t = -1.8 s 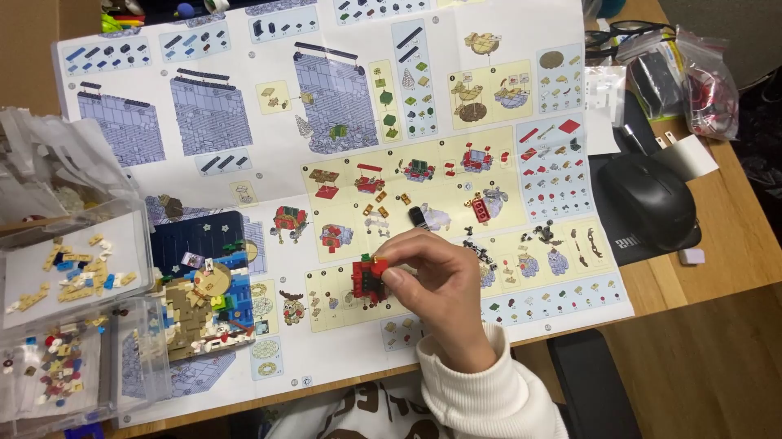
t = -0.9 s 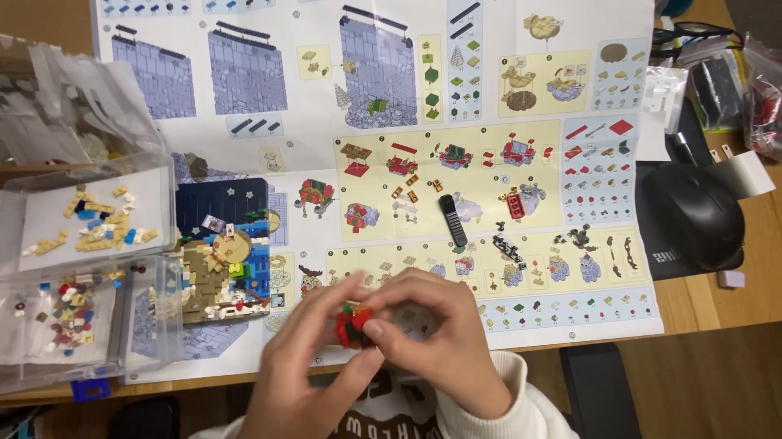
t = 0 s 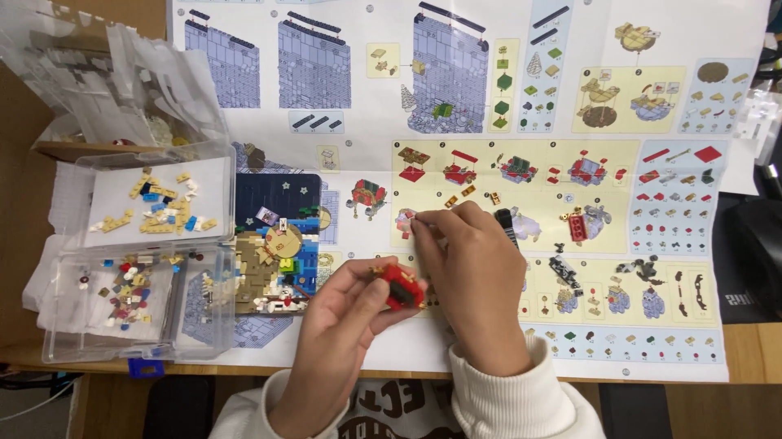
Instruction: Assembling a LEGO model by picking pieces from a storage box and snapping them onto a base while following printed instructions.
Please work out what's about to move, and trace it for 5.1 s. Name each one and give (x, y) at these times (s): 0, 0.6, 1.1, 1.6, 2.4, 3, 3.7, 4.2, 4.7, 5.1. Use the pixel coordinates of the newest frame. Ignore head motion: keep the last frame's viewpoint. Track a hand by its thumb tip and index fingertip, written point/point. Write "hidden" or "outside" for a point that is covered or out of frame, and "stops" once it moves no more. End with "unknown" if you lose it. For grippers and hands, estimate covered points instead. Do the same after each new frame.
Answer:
red and green LEGO sleigh: (402, 287) (393, 275) (417, 263) (429, 281) (423, 277) (415, 260) (413, 262) (399, 268) (389, 270) (397, 267)
left hand: (378, 285)/(391, 265) (387, 286)/(390, 253) (420, 286)/(413, 235) (431, 301)/(435, 259) (431, 300)/(424, 254) (418, 285)/(408, 232) (412, 283)/(405, 227) (411, 295)/(397, 228) (399, 291)/(392, 234) (408, 290)/(397, 230)
right hand: (418, 227)/(421, 222) (425, 235)/(424, 235) (449, 275)/(446, 268) (458, 289)/(458, 283) (454, 285)/(456, 279) (449, 275)/(445, 263) (442, 281)/(443, 273) (445, 272)/(440, 259) (412, 219)/(413, 207) (408, 216)/(410, 209)

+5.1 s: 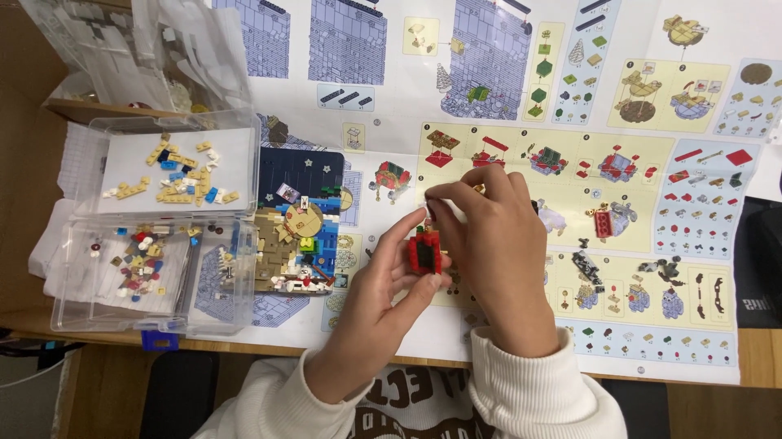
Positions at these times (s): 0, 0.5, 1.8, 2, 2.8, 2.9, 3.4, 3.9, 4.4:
red and green LEGO sleigh: (424, 252) (426, 250) (442, 262) (443, 265) (439, 260) (443, 259) (449, 244) (500, 257) (488, 258)
left hand: (436, 276)/(424, 215) (442, 278)/(430, 213) (443, 274)/(456, 249) (445, 275)/(460, 253) (443, 269)/(458, 250) (447, 268)/(462, 244) (438, 237)/(441, 235) (485, 276)/(478, 231) (470, 257)/(487, 221)
right hand: (434, 201)/(435, 195) (459, 246)/(458, 242) (460, 277)/(471, 252) (457, 280)/(454, 237) (454, 273)/(456, 241) (458, 268)/(457, 237) (467, 284)/(481, 234) (526, 265)/(518, 249) (516, 281)/(515, 272)

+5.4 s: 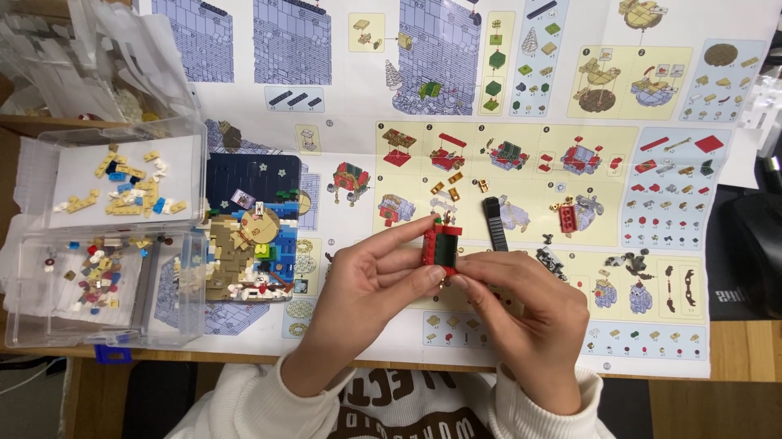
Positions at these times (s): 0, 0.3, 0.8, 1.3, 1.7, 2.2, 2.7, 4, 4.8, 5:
red and green LEGO sleigh: (441, 249) (437, 239) (467, 263) (462, 256) (462, 255) (461, 265) (454, 259) (449, 251) (445, 276) (439, 273)
left hand: (439, 275)/(436, 217) (437, 261)/(431, 214) (455, 286)/(456, 237) (450, 272)/(450, 230) (451, 270)/(453, 239) (443, 278)/(453, 249) (446, 279)/(438, 237) (450, 278)/(437, 250) (446, 303)/(444, 282) (432, 294)/(431, 282)
right hand: (459, 277)/(460, 270) (454, 266)/(460, 247) (503, 268)/(486, 269) (482, 273)/(490, 250) (475, 275)/(491, 253) (476, 283)/(483, 262) (473, 273)/(480, 254) (586, 252)/(581, 216) (542, 228)/(545, 179) (491, 253)/(478, 212)

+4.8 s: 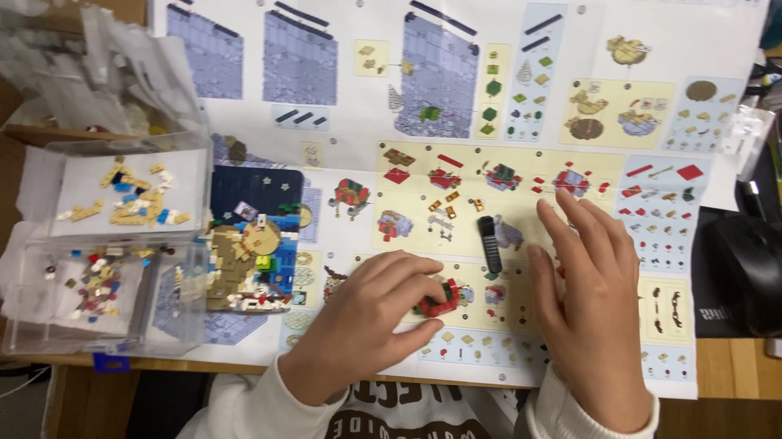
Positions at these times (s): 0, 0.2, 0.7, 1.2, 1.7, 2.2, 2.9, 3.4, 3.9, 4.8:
red and green LEGO sleigh: (440, 296) (435, 294) (384, 288) (392, 289) (392, 294) (394, 296) (394, 295) (382, 288) (383, 288) (417, 291)
left hand: (441, 322)/(439, 302) (427, 313)/(426, 302) (368, 305)/(380, 276) (378, 307)/(382, 278) (386, 315)/(389, 282) (388, 321)/(393, 284) (397, 317)/(395, 289) (386, 307)/(386, 275) (389, 307)/(388, 270) (415, 335)/(406, 318)
right hand: (534, 253)/(537, 207) (485, 275)/(473, 236) (420, 308)/(409, 262) (412, 306)/(410, 263) (477, 313)/(469, 290) (570, 317)/(571, 303) (563, 308)/(569, 297) (562, 315)/(573, 294) (561, 316)/(572, 296) (513, 336)/(513, 310)

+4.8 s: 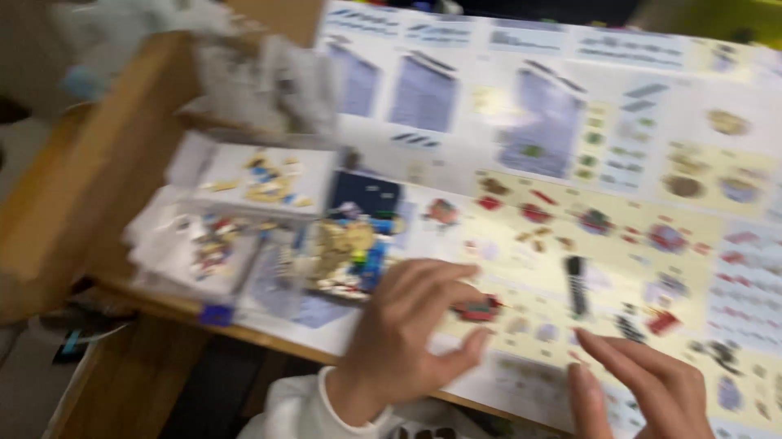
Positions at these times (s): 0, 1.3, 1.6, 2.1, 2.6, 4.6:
clear plastic storage box with blue latch: (244, 219) (237, 206) (278, 214) (325, 223) (363, 214) (281, 202)
brown cardboard box with hinged lid: (122, 189) (122, 189) (139, 176) (125, 183) (152, 171) (152, 171)
left hand: (482, 329)/(477, 308) (250, 329)/(253, 313) (167, 312)/(132, 265) (0, 259)/outside (176, 201)/(190, 161) unknown
right hand: (583, 363)/(587, 334) (315, 330)/(321, 312) (344, 330)/(353, 316) (379, 343)/(386, 323) (401, 335)/(419, 322) (317, 334)/(338, 276)

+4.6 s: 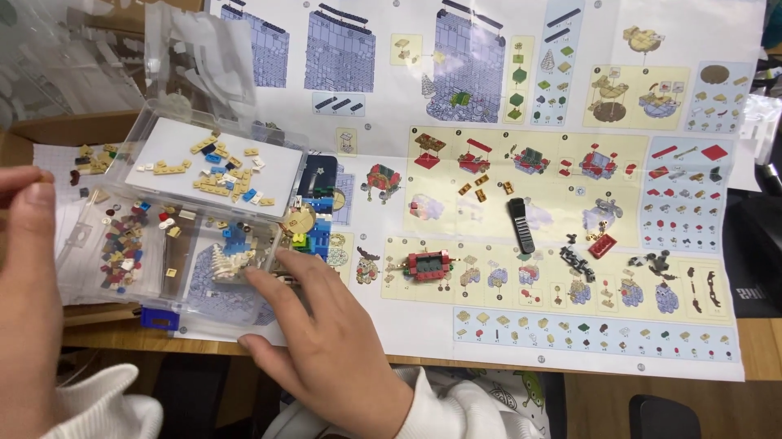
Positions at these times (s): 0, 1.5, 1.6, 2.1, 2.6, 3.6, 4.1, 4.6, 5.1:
red and green LEGO sleigh: (426, 265) (426, 265) (426, 265) (463, 287) stops
clear plastic storage box with blue latch: (183, 210) (199, 209) stops
small gold LEGO piece: hidden (505, 258) (501, 261) (490, 281) (473, 288) (464, 278) stops
right hand: (246, 334)/(254, 271) (514, 265)/(512, 258) (509, 268)/(508, 261) (499, 284)/(495, 278) (482, 291)/(474, 287) (462, 294)/(468, 276) (461, 292)/(467, 272) stops

